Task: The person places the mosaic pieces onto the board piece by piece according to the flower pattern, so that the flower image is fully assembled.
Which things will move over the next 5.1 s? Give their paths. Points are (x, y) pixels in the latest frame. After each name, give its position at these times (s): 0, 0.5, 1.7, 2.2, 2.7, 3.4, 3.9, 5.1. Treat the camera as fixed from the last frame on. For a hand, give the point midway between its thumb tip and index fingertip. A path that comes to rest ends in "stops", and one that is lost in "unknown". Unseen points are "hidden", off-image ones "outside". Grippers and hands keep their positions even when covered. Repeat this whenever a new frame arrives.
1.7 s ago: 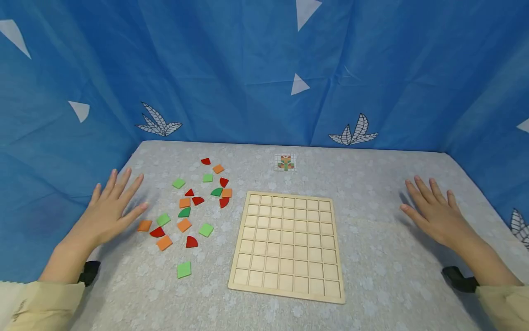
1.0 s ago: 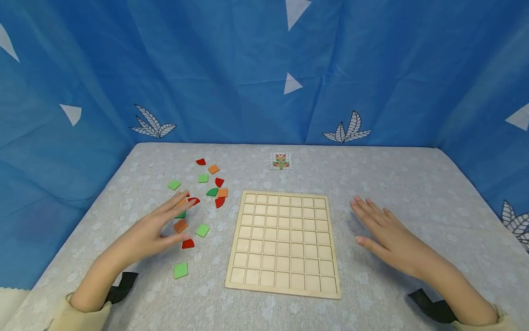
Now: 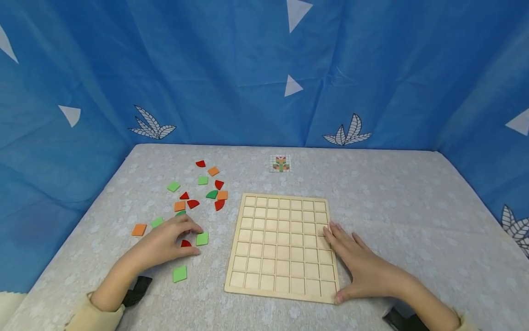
light green square tile: (203, 239) (204, 241) (223, 238) (263, 254) (278, 276) (282, 283) stops
left hand: (199, 246) (197, 246) (215, 243) (256, 258) (272, 279) (276, 287) (264, 273) (177, 275)

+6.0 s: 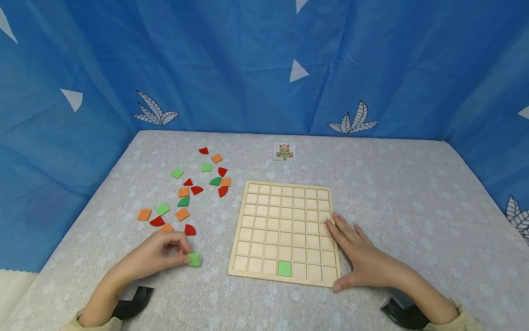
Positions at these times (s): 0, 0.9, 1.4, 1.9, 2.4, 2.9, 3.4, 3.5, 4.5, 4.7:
light green square tile: (194, 260) (268, 243) (284, 249) (285, 253) stops
left hand: (188, 261) (264, 242) (282, 249) (283, 255) (282, 255) (269, 232) (184, 195) (169, 194) (161, 211) (158, 213)

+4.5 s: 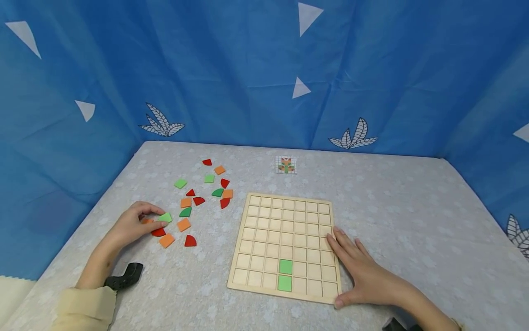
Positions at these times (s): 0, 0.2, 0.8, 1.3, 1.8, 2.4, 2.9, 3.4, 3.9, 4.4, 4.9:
light green square tile: (165, 218) (165, 218) (165, 221) (167, 218) (188, 205) (264, 230) (283, 244) (286, 250) stops
left hand: (162, 220) (159, 221) (159, 223) (160, 217) (183, 203) (263, 228) (281, 242) (284, 250) (285, 251) (278, 239) (211, 213)

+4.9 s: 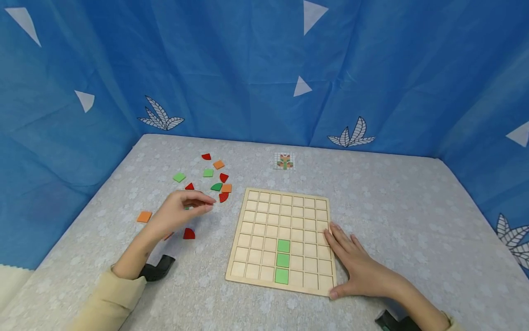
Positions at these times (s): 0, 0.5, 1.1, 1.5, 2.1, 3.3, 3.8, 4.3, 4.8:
orange square tile: (183, 218) (183, 218) (184, 217) (184, 217) (191, 215) (256, 244) (264, 254) stops
left hand: (211, 207) (178, 214) (180, 220) (180, 221) (186, 217) (253, 245) (263, 256) (266, 255) (269, 252)

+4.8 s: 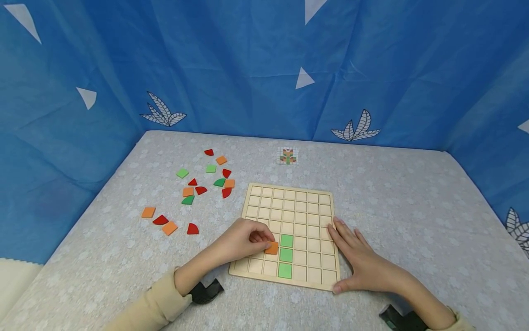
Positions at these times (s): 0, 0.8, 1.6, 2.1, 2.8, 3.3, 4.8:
orange square tile: (169, 228) (169, 228) (169, 228) (169, 228) (171, 227) (171, 229) (292, 241)
left hand: (272, 247) (272, 254) (199, 209) (165, 226) (166, 231) (167, 232) (291, 240)

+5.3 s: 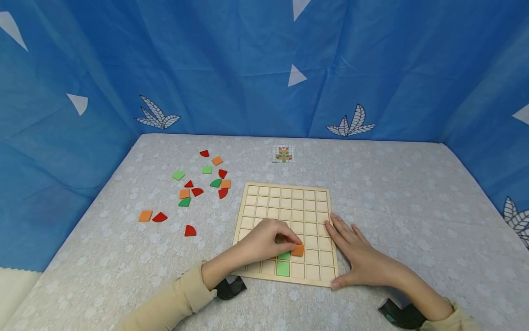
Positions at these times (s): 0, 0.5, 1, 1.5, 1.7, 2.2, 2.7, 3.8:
left hand: (300, 249) (300, 256) (300, 248) (222, 209) (178, 200) (130, 204) (141, 215) (138, 214)

